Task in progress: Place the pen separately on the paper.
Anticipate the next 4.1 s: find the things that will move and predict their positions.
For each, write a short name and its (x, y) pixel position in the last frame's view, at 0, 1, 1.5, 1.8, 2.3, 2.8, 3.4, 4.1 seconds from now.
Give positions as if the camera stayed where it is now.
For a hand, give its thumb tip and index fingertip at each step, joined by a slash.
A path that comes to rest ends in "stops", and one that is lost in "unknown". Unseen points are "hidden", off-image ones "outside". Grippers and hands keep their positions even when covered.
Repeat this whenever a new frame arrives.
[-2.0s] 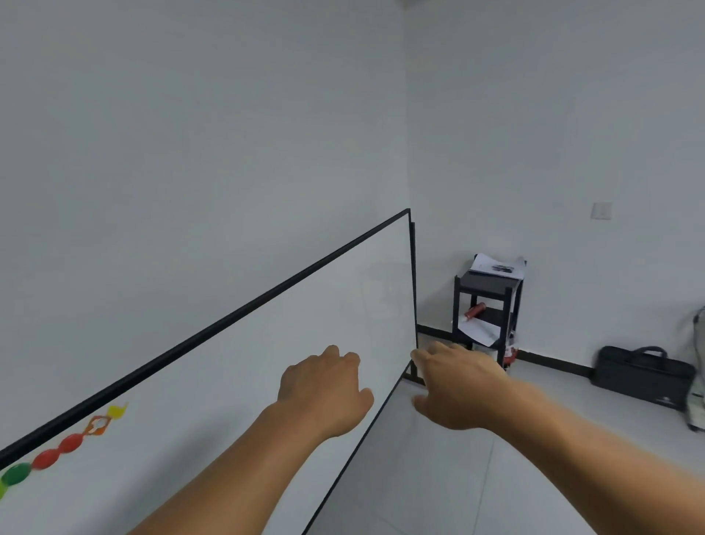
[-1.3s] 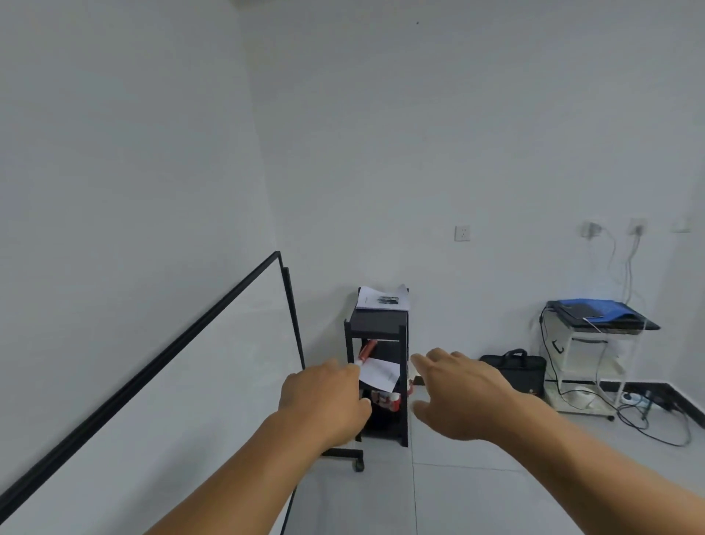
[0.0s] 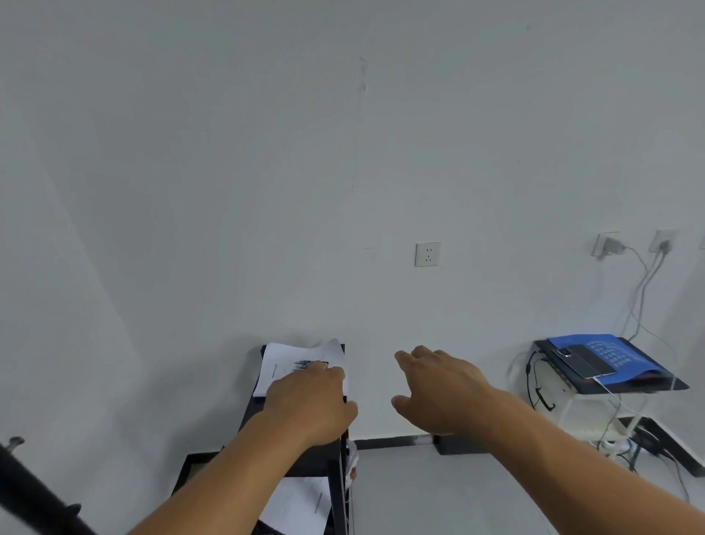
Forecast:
bunch of black pens with clear caps: (311, 364) (311, 364) (311, 364) (311, 364) (300, 370) (300, 372) (300, 371) (251, 351)
left hand: (354, 398)/(342, 376) (321, 352)/(303, 357) (300, 382)/(304, 390) (302, 376)/(301, 377) (302, 375)/(303, 377) (301, 381)/(301, 381) (300, 384)/(302, 382) (270, 394)/(275, 390)
right hand: (397, 391)/(407, 375) (340, 333)/(337, 328) (317, 346)/(317, 344) (313, 358)/(312, 355) (307, 373)/(298, 356) (304, 376)/(300, 362) (305, 367)/(305, 362) (258, 358)/(264, 355)

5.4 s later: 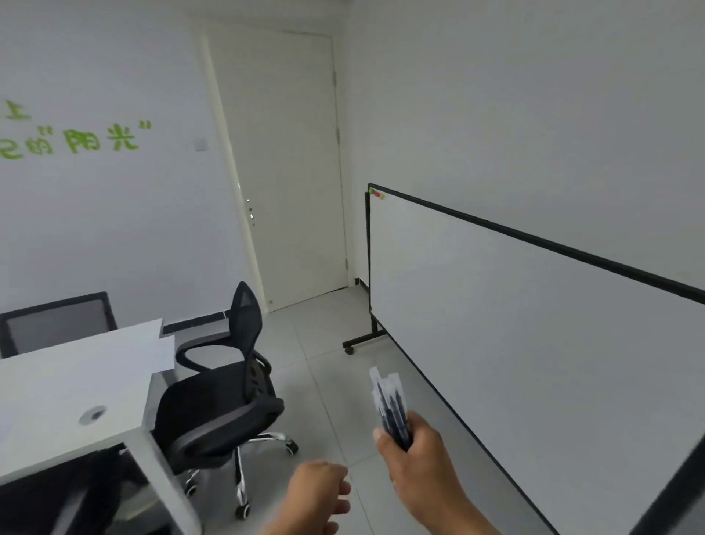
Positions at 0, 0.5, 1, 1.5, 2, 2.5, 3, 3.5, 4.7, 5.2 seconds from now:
bunch of black pens with clear caps: (393, 413) (284, 341) (297, 297) (268, 260) (217, 241) (173, 249) (147, 286) (141, 316) (140, 337) (141, 338)
left hand: (345, 474)/(351, 483) (252, 397)/(262, 398) (276, 327)/(281, 330) (252, 288)/(259, 289) (202, 266)/(208, 265) (165, 270)/(170, 269) (142, 303)/(142, 303) (131, 320)/(137, 321) (110, 366)/(114, 366) (108, 370)/(109, 376)
right hand: (376, 432)/(387, 444) (266, 357)/(276, 364) (285, 306)/(290, 311) (261, 267)/(264, 271) (212, 246)/(215, 250) (170, 254)/(174, 256) (148, 290)/(151, 293) (143, 320)/(146, 322) (139, 342)/(147, 342) (141, 344)/(149, 343)

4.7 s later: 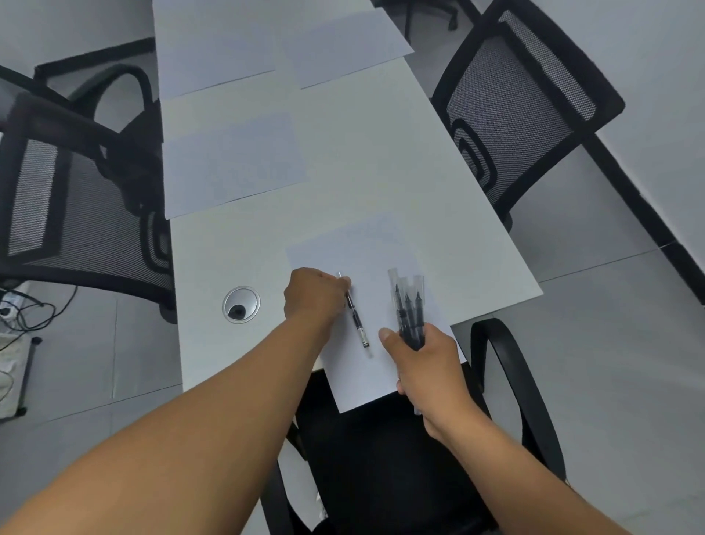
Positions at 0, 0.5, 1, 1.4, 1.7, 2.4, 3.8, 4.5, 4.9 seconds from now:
bunch of black pens with clear caps: (410, 320) (412, 320) (408, 321) (380, 312) (332, 304) hidden hidden outside outside
black pen with clear cap: (356, 317) (353, 312) (348, 315) (341, 302) stops
left hand: (348, 281)/(342, 291) (349, 276)/(340, 283) (342, 277)/(333, 285) (320, 272)/(305, 289) (270, 264)/(262, 284) outside unknown
right hand: (386, 328)/(394, 343) (388, 331)/(395, 347) (383, 331)/(390, 349) (351, 325)/(362, 346) (297, 321)/(313, 341) unknown

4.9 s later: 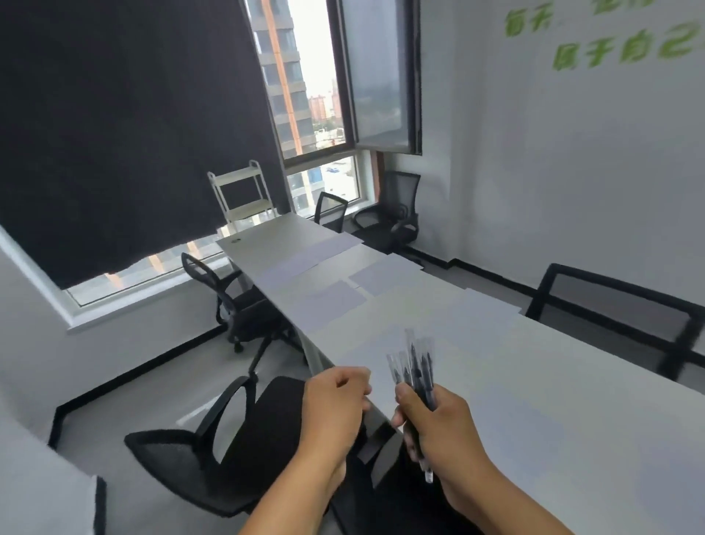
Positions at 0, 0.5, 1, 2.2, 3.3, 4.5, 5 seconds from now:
bunch of black pens with clear caps: (416, 381) (500, 382) (541, 415) (541, 461) (538, 445) (456, 395) (378, 353)
black pen with clear cap: hidden hidden (519, 406) (490, 458) (497, 456) hidden (497, 453)
left hand: (361, 373)/(374, 377) (450, 359)/(461, 363) (515, 388)/(519, 405) (508, 427)/(493, 427) (511, 422)/(493, 420) (411, 370)/(393, 388) (333, 329)/(336, 352)
right hand: (402, 385)/(401, 415) (487, 382)/(478, 407) (526, 412)/(516, 428) (527, 449)/(517, 460) (522, 437)/(515, 447) (434, 395)/(429, 396) (359, 352)/(352, 357)

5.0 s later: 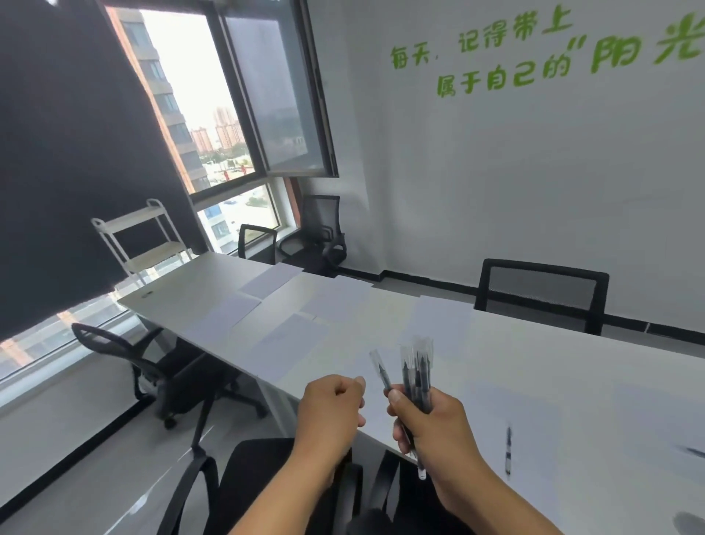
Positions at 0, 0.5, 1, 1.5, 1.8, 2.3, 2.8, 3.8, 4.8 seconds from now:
bunch of black pens with clear caps: (416, 386) (299, 371) (304, 365) (354, 365) (378, 382) (391, 395) (400, 407) (397, 389) (330, 334)
black pen with clear cap: hidden hidden hidden hidden (364, 375) (373, 394) (370, 393) (372, 393) hidden
left hand: (354, 373)/(364, 399) (259, 352)/(264, 361) (272, 346)/(274, 358) (327, 350)/(329, 360) (361, 363)/(361, 374) (372, 370)/(370, 380) (378, 372)/(375, 377) (381, 374)/(374, 377) (299, 332)/(297, 339)
right hand: (395, 392)/(388, 399) (278, 375)/(276, 383) (286, 367)/(284, 371) (340, 365)/(337, 369) (366, 380)/(363, 385) (377, 390)/(374, 402) (386, 404)/(383, 413) (384, 386)/(381, 398) (315, 335)/(310, 345)

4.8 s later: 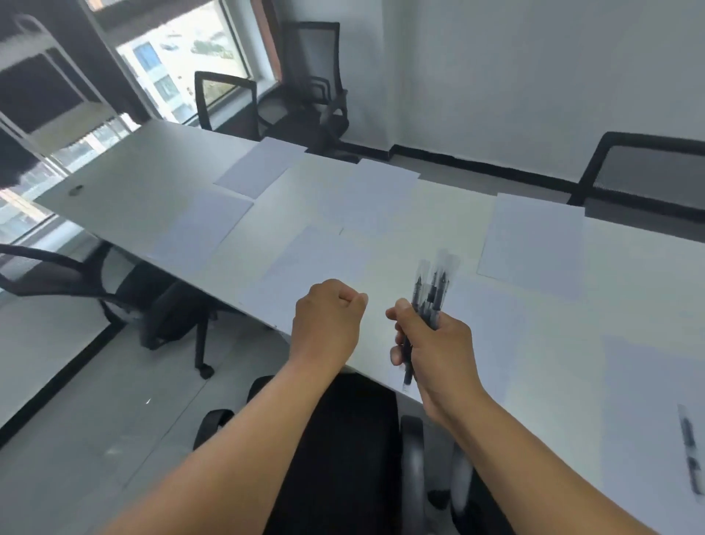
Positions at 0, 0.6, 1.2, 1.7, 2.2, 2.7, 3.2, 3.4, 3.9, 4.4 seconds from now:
bunch of black pens with clear caps: (431, 300) (168, 362) hidden hidden outside outside outside outside outside (99, 138)
left hand: (359, 290)/(359, 306) (46, 367)/(69, 400) outside unknown
right hand: (401, 303)/(389, 320) (113, 374)/(104, 394) unknown

